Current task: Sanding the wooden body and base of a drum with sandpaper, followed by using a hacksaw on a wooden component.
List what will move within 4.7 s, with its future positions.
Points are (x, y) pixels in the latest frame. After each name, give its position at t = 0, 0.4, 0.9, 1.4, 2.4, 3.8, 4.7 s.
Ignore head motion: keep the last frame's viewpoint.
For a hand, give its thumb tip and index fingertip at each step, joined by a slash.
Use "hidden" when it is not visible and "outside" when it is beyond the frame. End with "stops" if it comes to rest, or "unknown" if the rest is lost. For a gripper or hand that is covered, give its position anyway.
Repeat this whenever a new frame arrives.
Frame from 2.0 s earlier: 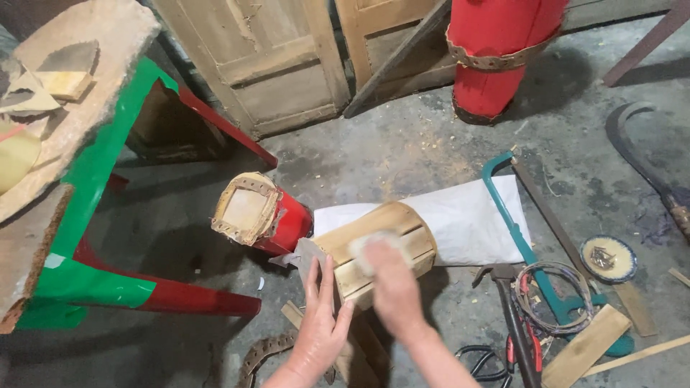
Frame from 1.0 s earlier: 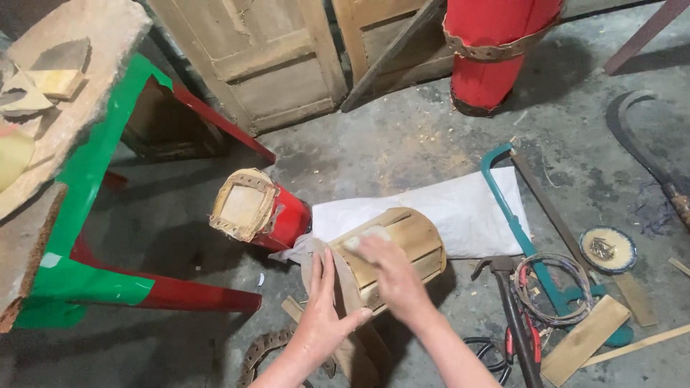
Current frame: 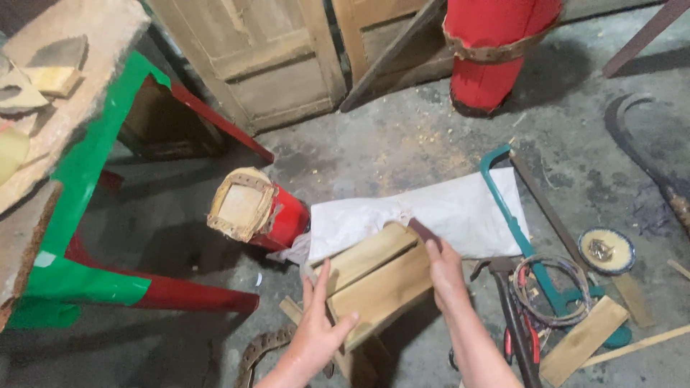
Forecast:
slatted wooden drum body: (375, 283) (372, 261) (375, 258) (373, 263) (370, 249) (370, 264) (370, 245)
piece of sandpaper: (424, 233) (434, 225) (382, 253) (386, 243) (440, 226) (433, 224) (367, 257)
left hand: (358, 313)/(329, 261) (361, 301)/(325, 244) (343, 301)/(323, 243) (346, 303)/(312, 245) (354, 293)/(328, 252) (348, 305)/(337, 268) (350, 294)/(334, 248)
right hand: (431, 241)/(422, 232) (432, 240)/(430, 224) (387, 274)/(373, 250) (389, 266)/(376, 247) (439, 237)/(438, 224) (433, 233)/(430, 224) (369, 271)/(368, 252)

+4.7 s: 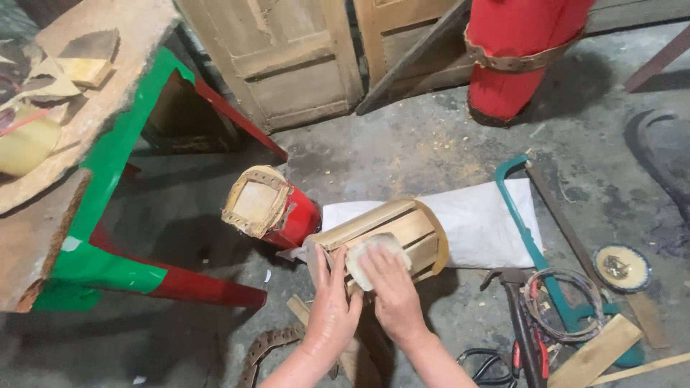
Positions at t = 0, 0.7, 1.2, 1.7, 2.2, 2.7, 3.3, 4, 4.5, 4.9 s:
slatted wooden drum body: (379, 246) (386, 256) (382, 264) (391, 273) (395, 253) (385, 256) (382, 257) (390, 263) (383, 269) (392, 285)
piece of sandpaper: (375, 258) (424, 237) (420, 234) (473, 224) (471, 225) (434, 228) (412, 239) (389, 244) (427, 230) (451, 239)
left hand: (357, 293)/(343, 246) (374, 283)/(346, 241) (373, 294)/(355, 254) (388, 323)/(332, 255) (400, 333)/(362, 254) (382, 313)/(359, 248) (373, 309)/(346, 248) (377, 324)/(363, 264) (378, 328)/(363, 267) (375, 308)/(322, 263)
right hand: (377, 272)/(376, 252) (430, 260)/(419, 233) (419, 265)/(406, 237) (478, 239)/(478, 224) (471, 234)/(472, 219) (432, 252)/(430, 229) (399, 267)/(396, 240) (408, 266)/(385, 240) (438, 246)/(422, 228) (456, 247)/(448, 240)

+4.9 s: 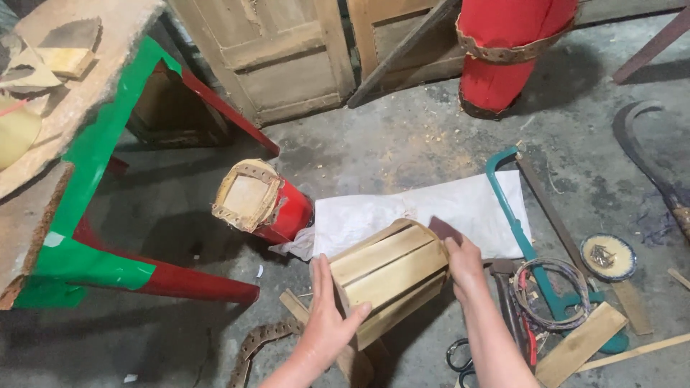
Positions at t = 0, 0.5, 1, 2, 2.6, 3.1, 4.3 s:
slatted wooden drum body: (386, 278) (381, 244) (377, 245) (392, 248) (385, 267) (387, 250) (386, 252)
piece of sandpaper: (445, 232) (451, 222) (415, 230) (393, 243) (447, 236) (454, 235) (409, 228)
left hand: (369, 301)/(317, 256) (359, 294)/(350, 253) (357, 286)/(338, 239) (372, 301)/(359, 250) (358, 278)/(319, 248) (357, 290)/(343, 243) (368, 300)/(351, 247)
right hand: (450, 240)/(442, 233) (451, 231)/(451, 219) (423, 260)/(404, 230) (405, 270)/(383, 242) (450, 243)/(444, 238) (452, 241)/(449, 230) (416, 249)/(405, 227)

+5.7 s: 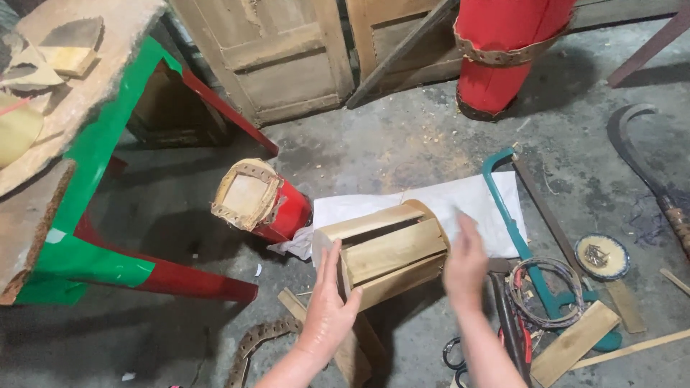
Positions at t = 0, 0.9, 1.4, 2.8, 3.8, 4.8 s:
slatted wooden drum body: (383, 254) (383, 260) (381, 242) (387, 258) (385, 244) (393, 274)
piece of sandpaper: (457, 221) (457, 211) (459, 221) (459, 225) (379, 249) (446, 225)
left hand: (359, 290)/(336, 239) (351, 274)/(325, 253) (362, 289)/(325, 250) (354, 280)/(319, 254) (351, 285)/(330, 245) (371, 305)/(349, 269)
right hand: (454, 242)/(451, 222) (461, 222)/(458, 213) (457, 227)/(455, 216) (464, 232)/(463, 225) (389, 268)/(368, 248) (454, 233)/(444, 228)

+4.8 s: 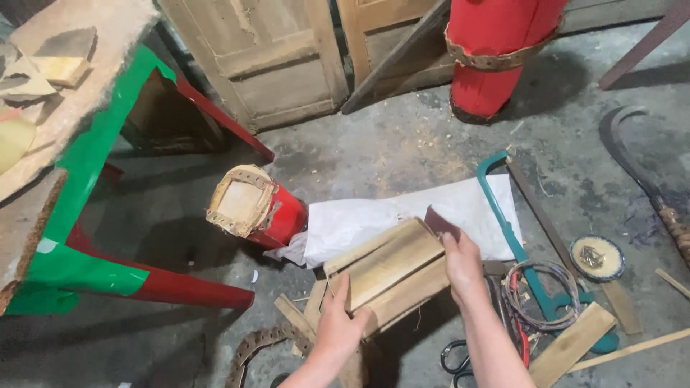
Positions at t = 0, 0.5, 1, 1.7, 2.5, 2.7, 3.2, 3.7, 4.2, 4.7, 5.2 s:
slatted wooden drum body: (388, 275) (384, 238) (403, 240) (409, 232) (408, 236) (407, 241) (418, 247) (413, 252) (430, 247) (401, 230) (394, 218)
piece of sandpaper: (441, 225) (453, 202) (453, 215) (411, 232) (445, 216) (444, 218) (418, 231) (472, 207) (504, 199) (471, 205) (412, 217)
left hand: (366, 306)/(344, 271) (365, 277)/(345, 233) (382, 271)/(370, 234) (379, 258)/(365, 217) (393, 266)/(375, 219) (398, 277)/(379, 232) (403, 291)/(384, 246) (390, 275)/(332, 252) (396, 264)/(356, 248) (386, 274)/(363, 225) (377, 257)/(353, 212)
right hand: (449, 233)/(439, 228) (458, 211)/(456, 203) (446, 236)/(441, 214) (418, 248)/(401, 228) (446, 241)/(428, 216) (440, 250)/(429, 224) (434, 251)/(402, 232) (474, 217)/(465, 202) (494, 207)/(490, 207) (468, 213)/(467, 204) (434, 247)/(406, 215)

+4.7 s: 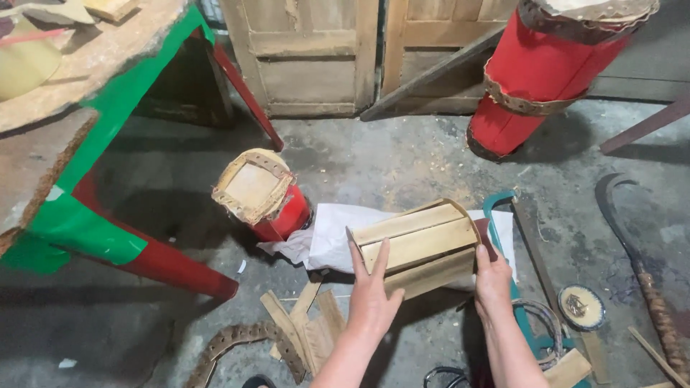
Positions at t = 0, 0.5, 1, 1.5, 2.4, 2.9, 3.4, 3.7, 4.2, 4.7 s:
slatted wooden drum body: (415, 249) (415, 236) (407, 236) (412, 238) (414, 240) (408, 236) (414, 239) (415, 240) (424, 273) (420, 249)
piece of sandpaper: (483, 237) (432, 238) (438, 220) (416, 236) (483, 221) (449, 214) (414, 234) (426, 238) (480, 236) (491, 228)
left hand: (399, 291)/(384, 237) (391, 272)/(374, 222) (394, 271)/(373, 222) (396, 282)/(375, 232) (409, 287)/(383, 234) (397, 284)/(385, 243) (397, 289)/(382, 246) (396, 291)/(386, 248) (391, 285)/(359, 250) (390, 276)/(386, 251)
right hand: (480, 245)/(478, 236) (446, 271)/(428, 235) (443, 250)/(423, 226) (440, 261)/(405, 238) (489, 229)/(488, 217) (446, 243)/(432, 219) (439, 265)/(406, 240) (442, 264)/(418, 244) (486, 245)/(483, 235) (485, 242)/(479, 222)

